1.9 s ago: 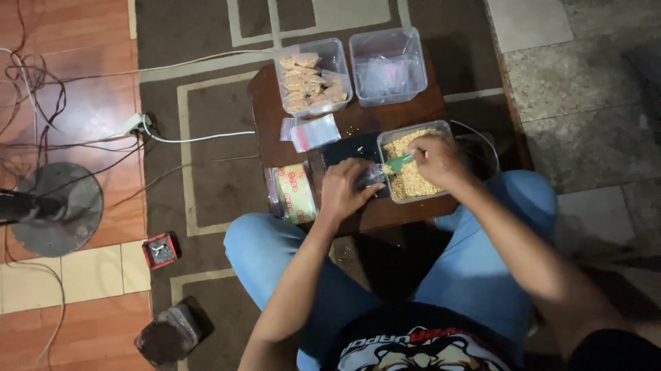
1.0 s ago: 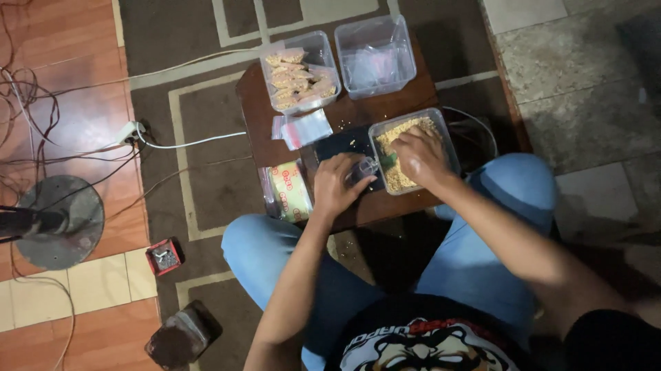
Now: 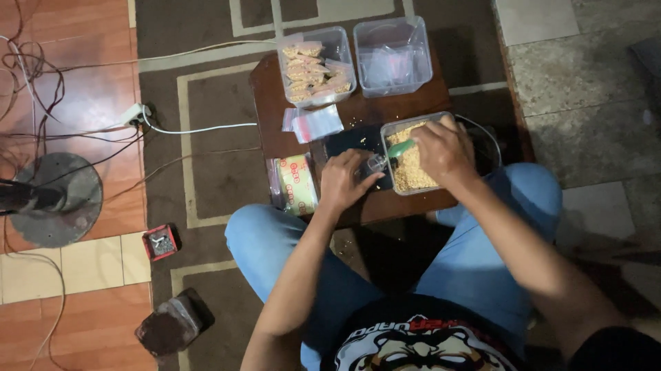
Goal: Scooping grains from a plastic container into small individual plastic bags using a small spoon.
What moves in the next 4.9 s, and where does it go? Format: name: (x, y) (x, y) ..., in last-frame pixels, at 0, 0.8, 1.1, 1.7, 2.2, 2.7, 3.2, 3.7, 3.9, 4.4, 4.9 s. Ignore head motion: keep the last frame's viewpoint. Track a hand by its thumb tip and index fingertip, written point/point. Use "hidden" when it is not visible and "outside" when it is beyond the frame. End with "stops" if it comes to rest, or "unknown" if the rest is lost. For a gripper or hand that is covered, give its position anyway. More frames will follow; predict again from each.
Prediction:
small green spoon: (401, 148) (413, 157) (413, 151) (413, 150) (390, 150) (403, 162) (399, 155) (404, 148) (400, 165) (409, 154) (389, 154)
right hand: (415, 138)/(412, 138) (427, 149)/(423, 148) (428, 144)/(423, 143) (429, 141)/(423, 139) (409, 138)/(406, 140) (412, 155)/(408, 155) (417, 144)/(411, 142) (420, 141)/(415, 140) (409, 158)/(404, 157) (425, 144)/(421, 142) (410, 144)/(406, 146)

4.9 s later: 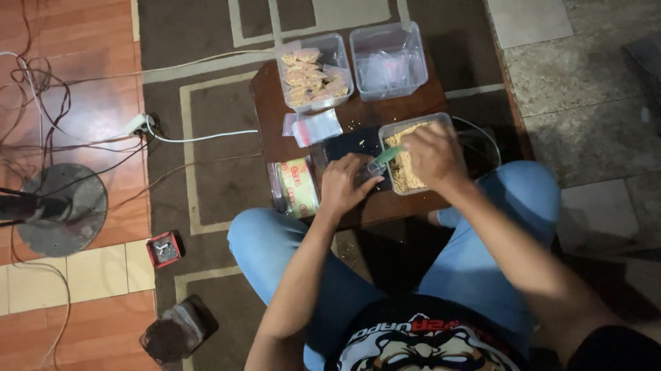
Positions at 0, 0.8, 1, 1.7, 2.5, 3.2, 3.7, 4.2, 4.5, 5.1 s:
small green spoon: (388, 155) (407, 157) (401, 153) (397, 159) (400, 155) (403, 161) (409, 163) (381, 166) (403, 151) (412, 157)
right hand: (408, 144)/(404, 146) (418, 147)/(416, 148) (416, 145)/(413, 145) (405, 150)/(402, 150) (416, 143)/(411, 143) (408, 153)/(407, 156) (417, 154)/(417, 156) (393, 156)/(387, 156) (417, 141)/(414, 141) (424, 144)/(421, 146)

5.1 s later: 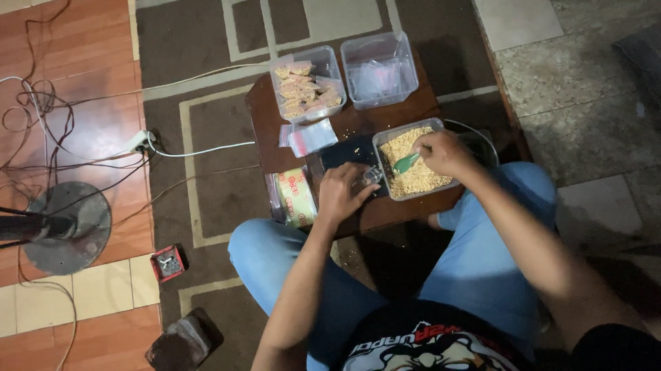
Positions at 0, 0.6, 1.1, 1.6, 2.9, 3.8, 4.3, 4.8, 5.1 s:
small green spoon: (407, 162) (394, 153) (398, 176) (404, 162) (405, 160) (386, 160) (400, 170) (382, 169) (392, 153)
right hand: (418, 149)/(416, 150) (407, 144)/(405, 145) (403, 169)/(402, 170) (419, 151)/(414, 151) (418, 151)/(415, 151) (402, 148)/(398, 149) (405, 162)/(406, 164) (395, 160)/(390, 160) (406, 142)/(401, 143)

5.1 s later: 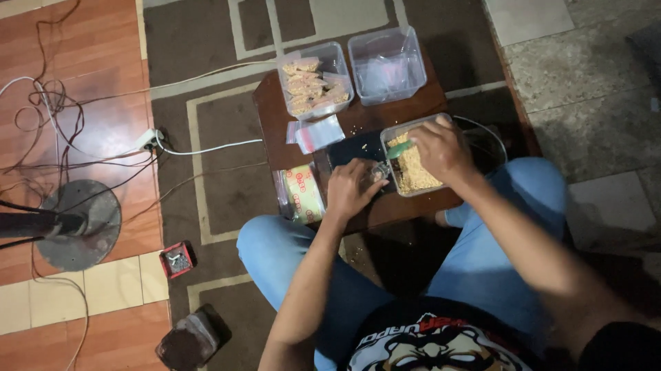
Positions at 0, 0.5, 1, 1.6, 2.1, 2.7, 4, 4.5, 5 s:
small green spoon: (400, 149) (409, 164) (400, 160) (408, 157) (414, 163) (383, 169) (384, 170) (401, 170) (412, 156)
right hand: (414, 138)/(410, 139) (416, 155)/(418, 159) (416, 147)/(411, 146) (415, 148)/(413, 149) (423, 153)/(424, 156) (394, 158)/(389, 159) (393, 160)/(390, 163) (406, 161)/(406, 162) (425, 145)/(423, 145)

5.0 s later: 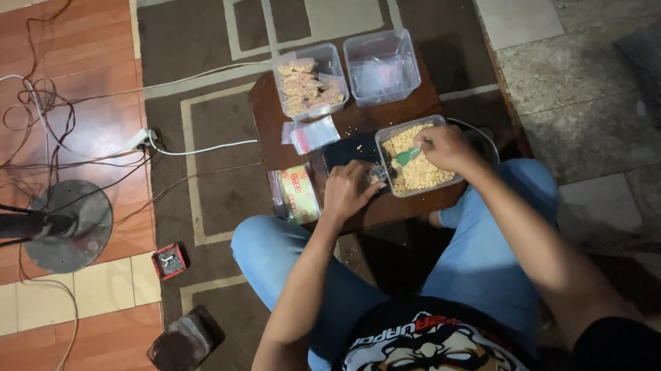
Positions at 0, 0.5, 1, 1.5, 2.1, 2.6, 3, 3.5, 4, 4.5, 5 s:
small green spoon: (407, 156) (395, 153) (405, 162) (380, 171) (399, 171) (408, 160) (378, 170) (397, 171) (408, 155) (386, 162) (402, 167)
right hand: (420, 145)/(417, 144) (407, 142)/(406, 143) (415, 154)/(413, 156) (389, 160)/(382, 164) (403, 162)/(403, 163) (419, 149)/(416, 149) (384, 163)/(383, 165) (405, 164)/(401, 164) (422, 144)/(418, 143) (400, 151)/(398, 151) (411, 160)/(409, 161)

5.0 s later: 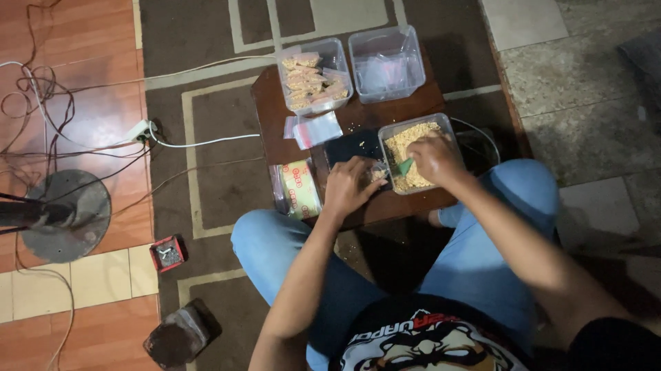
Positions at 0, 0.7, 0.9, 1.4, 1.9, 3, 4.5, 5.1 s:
small green spoon: (405, 165) (385, 159) (404, 150) (414, 154) (380, 169) (403, 153) (384, 166) (401, 169)
right hand: (414, 158)/(411, 159) (398, 146)/(395, 150) (416, 144)/(412, 143) (426, 144)/(422, 142) (387, 162)/(388, 166) (416, 144)/(412, 143) (393, 156)/(389, 158) (405, 160)/(400, 162)

